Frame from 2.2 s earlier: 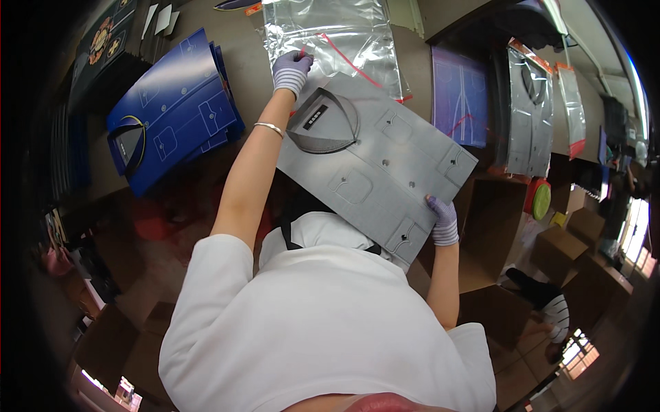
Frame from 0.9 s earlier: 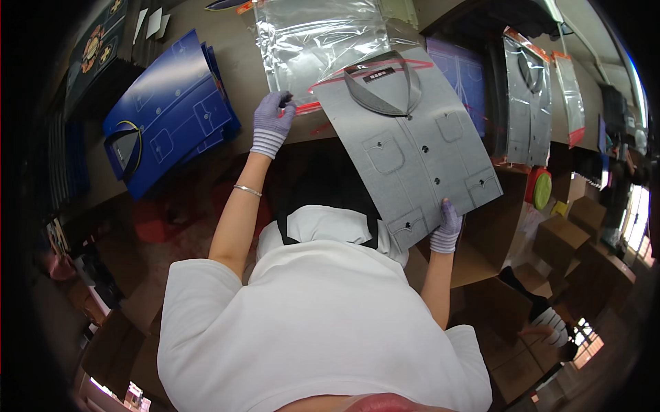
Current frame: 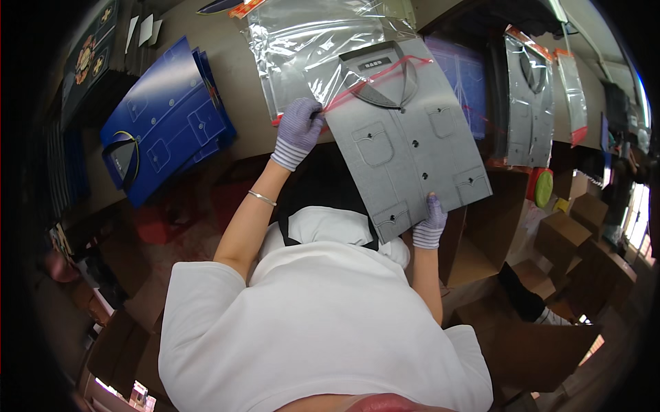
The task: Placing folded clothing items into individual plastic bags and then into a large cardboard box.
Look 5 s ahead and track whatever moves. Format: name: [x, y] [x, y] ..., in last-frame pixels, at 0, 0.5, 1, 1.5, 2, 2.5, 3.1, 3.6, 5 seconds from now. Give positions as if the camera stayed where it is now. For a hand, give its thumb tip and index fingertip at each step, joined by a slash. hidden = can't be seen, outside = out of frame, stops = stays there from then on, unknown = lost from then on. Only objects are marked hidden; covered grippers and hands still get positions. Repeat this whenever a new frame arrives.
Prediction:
grey paper shirt: [410, 139] [364, 115] [368, 109] [366, 110] [337, 71] [326, 59] [335, 53] [312, 60] [314, 104]
clear plastic bag with orange header: [335, 49] [323, 40] [351, 65] [364, 103] [333, 65] [323, 54] [334, 51] [310, 60] [311, 100]
purple-blue paper trousers: [462, 82] [462, 82] [462, 82] [462, 82] [462, 82] [453, 113] [423, 157] [421, 158] [304, 83]
left hand: [319, 111]/[316, 104] [297, 78]/[294, 78] [310, 113]/[308, 112] [321, 189]/[321, 188] [327, 190]/[328, 187] [346, 121]/[345, 112] [356, 107]/[355, 102] [332, 102]/[330, 101] [279, 157]/[289, 159]
right hand: [431, 195]/[433, 184] [421, 122]/[422, 120] [424, 92]/[425, 88] [420, 182]/[413, 176] [371, 158]/[363, 137] [446, 147]/[436, 154] [406, 204]/[397, 202] [411, 216]/[406, 213] [293, 166]/[292, 158]

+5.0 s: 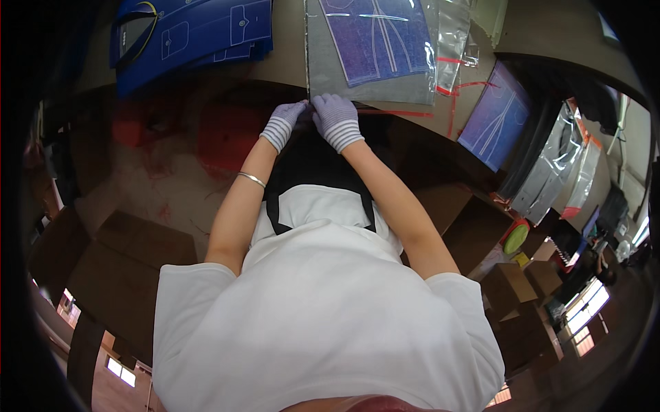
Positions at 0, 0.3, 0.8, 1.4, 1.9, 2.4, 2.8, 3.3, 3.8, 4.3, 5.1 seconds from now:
grey paper shirt: [366, 62] [353, 64] [341, 49] [371, 12] [520, 199] [566, 187] [540, 157] [526, 172] [580, 220] [550, 186] [544, 180]
clear plastic bag with orange header: [366, 57] [353, 59] [345, 43] [376, 9] [519, 196] [566, 187] [540, 157] [526, 172] [581, 222] [554, 186] [516, 188]
purple-blue paper trousers: [379, 36] [366, 38] [357, 28] [366, 19] [465, 176] [570, 184] [547, 143] [536, 170] [576, 230] [543, 182] [538, 177]
stack of bagged grey paper shirts: [547, 165] [547, 165] [547, 165] [547, 165] [547, 165] [547, 165] [547, 165] [533, 178] [596, 229] [586, 191] [571, 182]
left hand: [302, 98]/[311, 105] [286, 97]/[292, 98] [268, 76]/[301, 71] [306, 68]/[321, 44] [551, 145]/[564, 144] [551, 157]/[546, 152] [531, 134]/[511, 126] [529, 142]/[513, 135] [588, 200]/[593, 171] [566, 160]/[570, 155] [552, 135]/[555, 127]
right hand: [314, 113]/[317, 105] [415, 124]/[419, 121] [374, 140]/[372, 131] [375, 91]/[386, 75] [386, 215]/[380, 209] [561, 219]/[564, 214] [562, 174]/[557, 172] [536, 200]/[528, 194] [556, 250]/[559, 245] [535, 207]/[546, 204] [513, 201]/[522, 201]

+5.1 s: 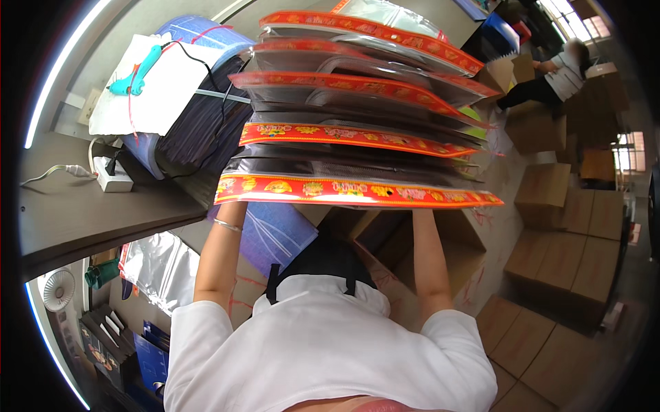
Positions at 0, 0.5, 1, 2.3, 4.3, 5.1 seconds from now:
grey paper shirt: [342, 163] [339, 165] [313, 173] [417, 258] [405, 245] hidden
clear plastic bag with orange header: [356, 192] [345, 149] [302, 159] [416, 259] [404, 247] [414, 257]
purple-blue paper trousers: [340, 168] [339, 167] [317, 176] [413, 257] [404, 253] [416, 263]
stack of bagged grey paper shirts: [361, 98] [352, 89] [320, 98] [418, 261] [402, 248] [415, 258]
left hand: [278, 155]/[275, 139] [286, 158]/[284, 149] [276, 134]/[279, 122] [403, 233]/[390, 232] [363, 222]/[369, 211] [380, 261]/[380, 257]
right hand: [390, 172]/[396, 155] [373, 162]/[384, 153] [392, 149]/[399, 141] [432, 267]/[440, 270] [396, 218]/[399, 212] [411, 283]/[409, 282]

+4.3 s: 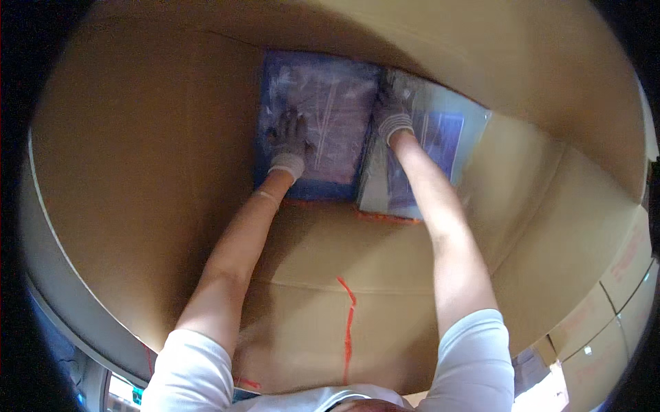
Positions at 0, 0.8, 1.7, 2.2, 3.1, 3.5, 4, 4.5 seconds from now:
clear plastic bag with orange header: [421, 146] [416, 243] hidden hidden hidden hidden hidden hidden
purple-blue paper trousers: [425, 163] [429, 255] hidden hidden hidden hidden hidden hidden
stack of bagged grey paper shirts: [418, 152] [420, 245] hidden hidden hidden hidden hidden hidden
blue paper shirt with yellow collar trim: [219, 403] [219, 403] [219, 403] outside outside outside outside outside
clear plastic bag with orange header: [153, 367] [153, 367] [153, 367] [153, 367] [171, 369] [173, 372] [174, 394] [174, 392]
left hand: [306, 144]/[304, 118] [254, 370]/[258, 349] outside/[246, 408] outside [186, 369]/[189, 363] [173, 375]/[174, 369] [182, 396]/[181, 393] [200, 391]/[196, 391]
right hand: [373, 96]/[374, 78] [430, 294]/[429, 284] [215, 400]/[208, 391] outside outside outside outside outside

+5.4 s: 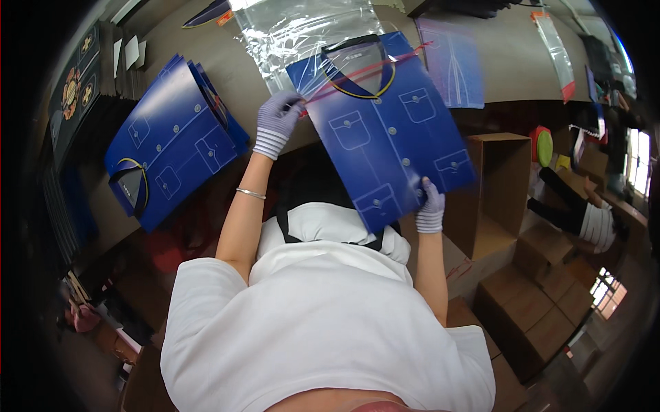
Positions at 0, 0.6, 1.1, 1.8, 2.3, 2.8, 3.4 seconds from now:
blue paper shirt with yellow collar trim: [387, 129] [365, 113] [353, 111] [427, 83] [341, 56] [344, 50] [337, 72]
clear plastic bag with orange header: [320, 43] [334, 28] [336, 62] [445, 86] [359, 49] [359, 43] [342, 71]
purple-blue paper trousers: [454, 64] [454, 64] [454, 64] [454, 64] [449, 66] [477, 130] [341, 53]
left hand: [298, 99]/[297, 97] [295, 76]/[284, 79] [304, 129]/[304, 132] [348, 205]/[351, 204] [341, 128]/[341, 123] [357, 94]/[356, 93] [335, 102]/[336, 99]
right hand: [423, 180]/[423, 175] [404, 48]/[403, 47] [414, 108]/[414, 105] [439, 154]/[444, 135] [443, 99]/[435, 117] [476, 177]/[471, 173] [365, 120]/[361, 115]

